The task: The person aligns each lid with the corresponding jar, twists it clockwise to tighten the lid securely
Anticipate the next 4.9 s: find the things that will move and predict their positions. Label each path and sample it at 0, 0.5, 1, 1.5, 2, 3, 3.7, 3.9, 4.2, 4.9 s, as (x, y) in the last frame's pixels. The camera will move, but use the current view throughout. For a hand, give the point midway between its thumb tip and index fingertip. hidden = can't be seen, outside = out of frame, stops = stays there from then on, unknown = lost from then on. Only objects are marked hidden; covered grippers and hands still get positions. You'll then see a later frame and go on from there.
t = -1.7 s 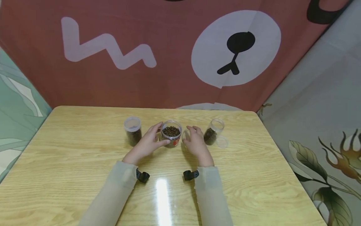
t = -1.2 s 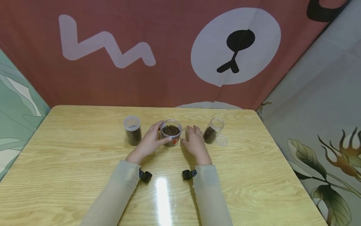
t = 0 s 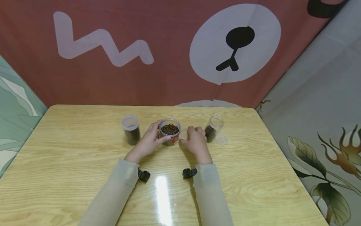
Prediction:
wide clear jar of coffee beans with red label: (170, 132) (169, 133) (168, 135) (166, 139) stops
wide clear plastic lid: (187, 134) (186, 135) (186, 135) (186, 134) (185, 132) (188, 130) (188, 128) (188, 126) (187, 125) (182, 122)
left hand: (168, 128) (168, 128) (165, 131) (163, 134) (163, 137) stops
right hand: (186, 133) (185, 133) (185, 133) (185, 131) (183, 128) (186, 122) (188, 125) (188, 126) (187, 124) (181, 124)

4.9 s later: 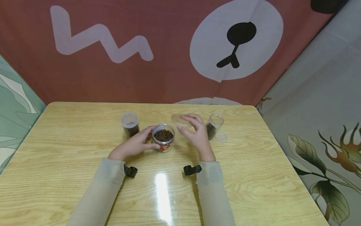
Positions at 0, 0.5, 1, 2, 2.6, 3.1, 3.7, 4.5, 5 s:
wide clear plastic lid: (182, 120) (175, 123) (171, 126) (165, 129) (163, 130) stops
right hand: (181, 122) (175, 126) (172, 129) (167, 133) (167, 129) (167, 129) (166, 129) (160, 131) (160, 132)

